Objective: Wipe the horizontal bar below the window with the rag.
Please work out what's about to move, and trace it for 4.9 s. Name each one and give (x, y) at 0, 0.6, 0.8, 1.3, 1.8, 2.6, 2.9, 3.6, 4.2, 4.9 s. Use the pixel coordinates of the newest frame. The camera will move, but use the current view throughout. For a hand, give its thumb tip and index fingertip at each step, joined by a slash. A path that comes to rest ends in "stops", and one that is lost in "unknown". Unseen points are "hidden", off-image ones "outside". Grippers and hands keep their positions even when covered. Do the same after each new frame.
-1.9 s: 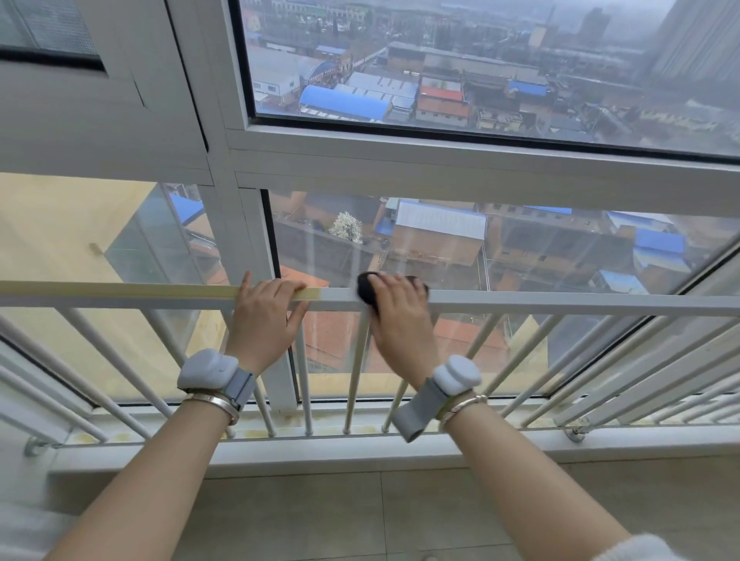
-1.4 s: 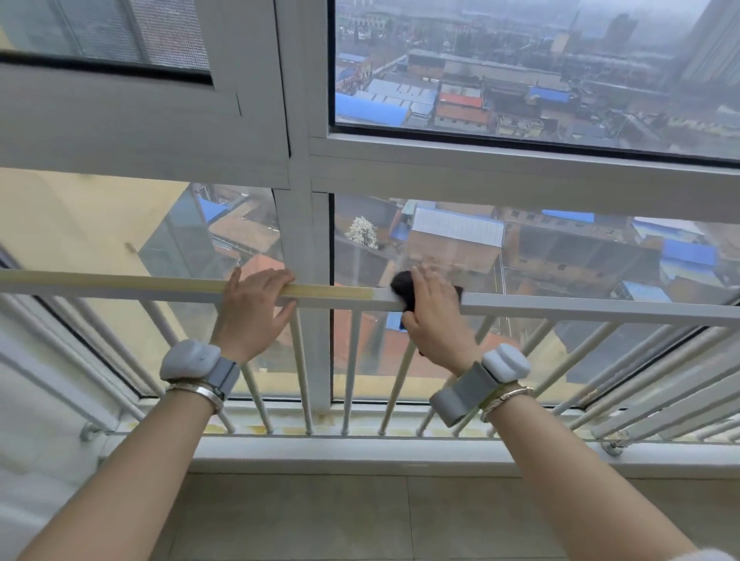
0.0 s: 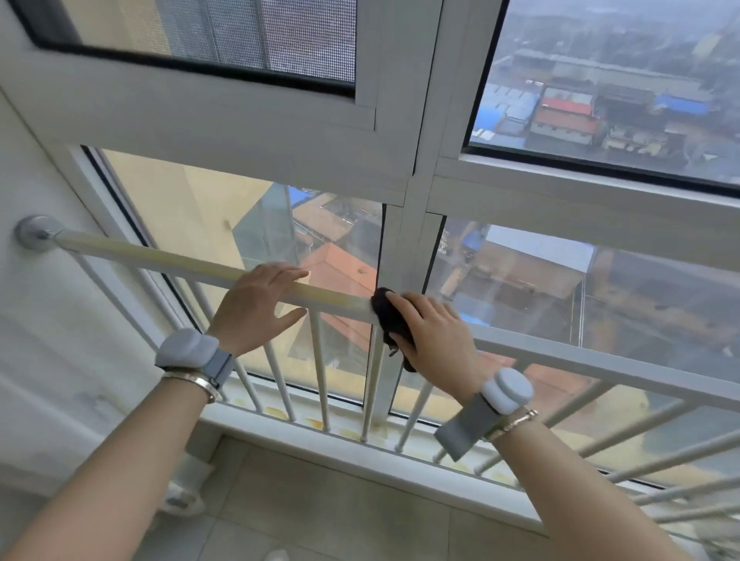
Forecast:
black rag: (391, 317) (297, 276) (344, 301) (274, 264) (210, 266) (288, 296) (232, 281) (140, 252) (74, 254) (88, 252)
left hand: (305, 308)/(303, 278) (247, 293)/(261, 255) (234, 289)/(242, 269) (208, 283)/(220, 254) (183, 282)/(191, 253) (283, 291)/(298, 273) (222, 279)/(236, 264) (142, 258)/(149, 242) (87, 222)/(93, 232) (110, 232)/(125, 239)
right hand: (392, 330)/(393, 295) (310, 292)/(298, 269) (333, 303)/(346, 290) (282, 286)/(269, 259) (221, 303)/(200, 268) (274, 302)/(305, 267) (240, 288)/(249, 260) (144, 264)/(160, 240) (137, 265)/(156, 242) (149, 267)/(157, 230)

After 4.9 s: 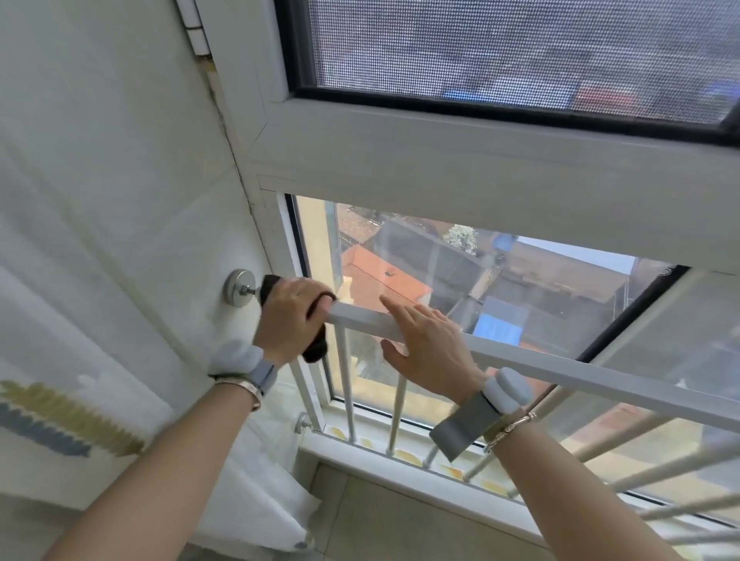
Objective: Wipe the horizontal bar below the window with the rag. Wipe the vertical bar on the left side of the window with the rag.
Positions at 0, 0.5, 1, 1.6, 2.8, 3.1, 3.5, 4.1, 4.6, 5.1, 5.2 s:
black rag: (303, 315) (368, 328) (446, 347) (403, 402) (299, 338) (301, 336) (312, 367) (320, 399) (325, 406) (325, 427) (324, 431)
left hand: (330, 293)/(330, 296) (400, 310)/(389, 317) (457, 316)/(464, 299) (394, 406)/(391, 363) (297, 340)/(270, 318) (298, 340)/(270, 328) (312, 371)/(287, 361) (319, 405)/(303, 398) (324, 404)/(296, 389) (324, 430)/(308, 415) (318, 431)/(306, 420)
right hand: (380, 336)/(381, 291) (419, 326)/(409, 280) (452, 353)/(466, 301) (423, 395)/(409, 359) (342, 358)/(341, 344) (346, 375)/(344, 359) (347, 407)/(347, 385) (347, 417)/(354, 398) stops

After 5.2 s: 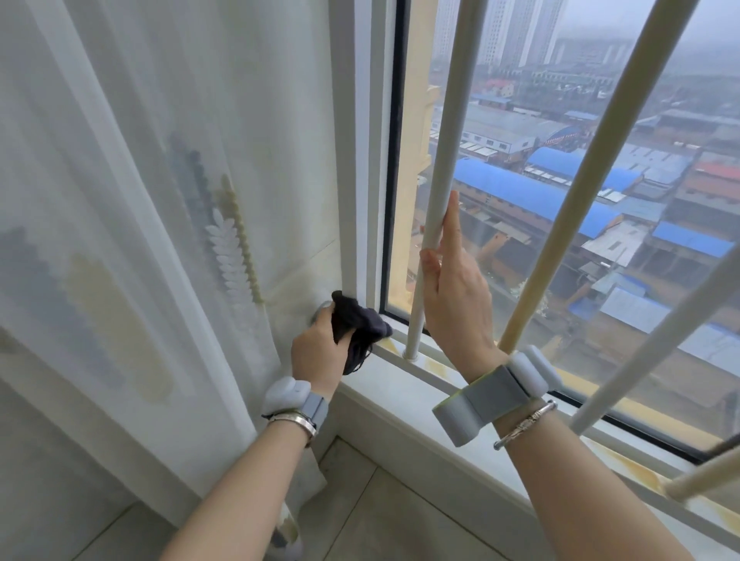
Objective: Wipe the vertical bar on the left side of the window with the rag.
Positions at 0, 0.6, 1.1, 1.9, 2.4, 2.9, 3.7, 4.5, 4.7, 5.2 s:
black rag: (360, 327) (367, 370) (356, 327) (368, 328) (384, 336) (429, 352) (463, 216) (411, 350) (428, 345) (562, 282)
left hand: (350, 322)/(334, 299) (341, 360)/(348, 315) (289, 328)/(307, 283) (365, 276)/(351, 252) (363, 276)/(348, 252) (363, 281)/(332, 244) (369, 213)/(328, 159) (359, 214)/(334, 162) (349, 219)/(329, 173) (446, 226)/(441, 201)
right hand: (428, 250)/(458, 192) (380, 368)/(376, 333) (364, 351)/(349, 341) (384, 367)/(374, 352) (392, 370)/(383, 373) (427, 388)/(421, 370) (448, 249)/(451, 188) (414, 380)/(403, 367) (431, 365)/(415, 350) (547, 316)/(556, 265)

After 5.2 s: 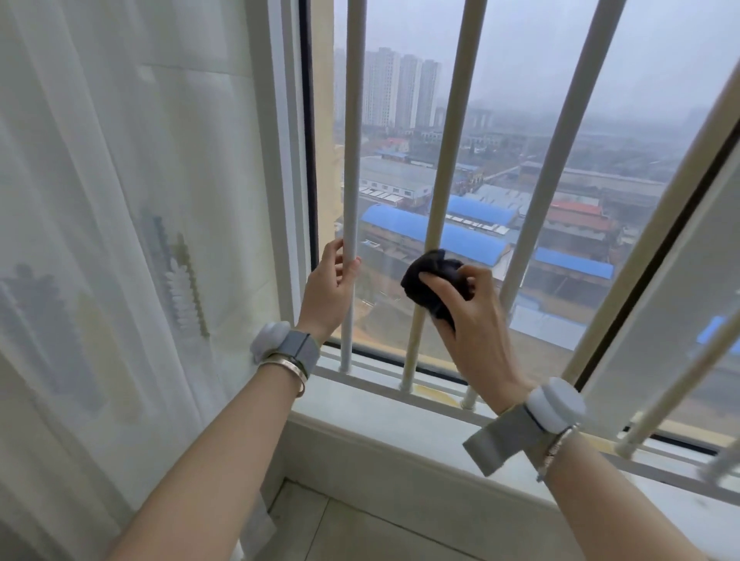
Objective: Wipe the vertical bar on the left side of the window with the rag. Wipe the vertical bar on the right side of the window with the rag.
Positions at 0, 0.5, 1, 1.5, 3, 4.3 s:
black rag: (435, 283) (445, 256) outside (449, 126) outside (343, 260)
left hand: (358, 255)/(352, 239) (369, 199)/(338, 134) (364, 66)/(343, 5) (369, 95)/(343, 31) (282, 129)/(260, 57) (290, 209)/(282, 167)
right hand: (431, 308)/(429, 273) (446, 267)/(453, 211) outside (437, 161)/(431, 119) (391, 9)/outside (348, 282)/(329, 255)

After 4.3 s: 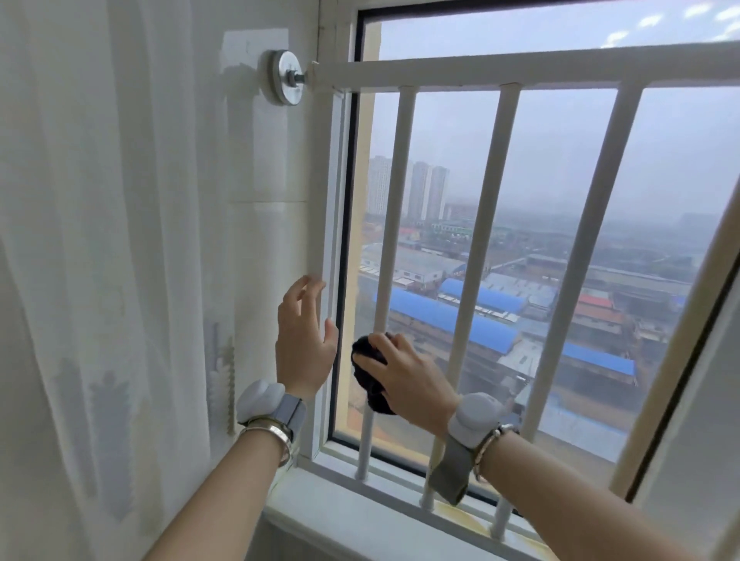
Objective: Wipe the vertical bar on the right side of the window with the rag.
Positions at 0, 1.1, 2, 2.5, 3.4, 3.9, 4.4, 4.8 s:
black rag: (370, 368) (438, 455) (442, 509) (463, 517) outside outside (707, 437) outside
left hand: (326, 317)/(323, 281) (384, 396)/(375, 366) (419, 436)/(410, 406) (449, 433)/(445, 417) (448, 433)/(444, 417) (447, 434)/(445, 418) (556, 348)/(532, 302) (583, 272)/(570, 268)
right hand: (374, 390)/(357, 362) (446, 481)/(427, 441) (451, 539)/(439, 539) (475, 542)/(464, 553) outside outside (714, 436)/(708, 389) outside

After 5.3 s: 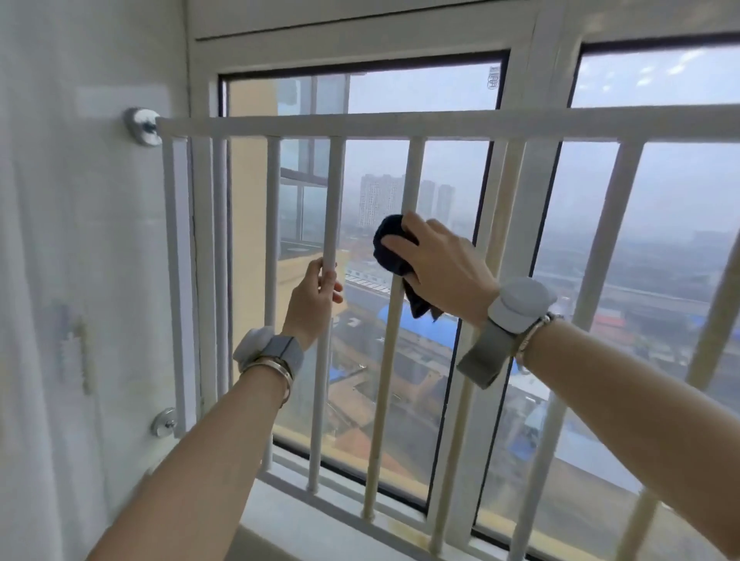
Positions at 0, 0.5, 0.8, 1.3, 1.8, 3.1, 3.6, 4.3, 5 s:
black rag: (397, 250) (390, 285) (397, 310) (402, 399) (378, 434) (385, 517) (389, 527) (489, 423) (507, 165)
left hand: (332, 267)/(337, 267) (332, 277)/(333, 259) (329, 296)/(319, 268) (325, 367)/(322, 346) (326, 396)/(319, 376) (373, 434)/(368, 409) (385, 433)/(384, 421) (395, 352)/(371, 314) (403, 280)/(397, 248)
right hand: (408, 262)/(393, 244) (394, 305)/(382, 285) (408, 320)/(391, 294) (378, 449)/(363, 418) (380, 453)/(357, 429) (391, 539)/(384, 508) (403, 560)/(390, 529) (498, 417)/(484, 375) (507, 197)/(500, 151)

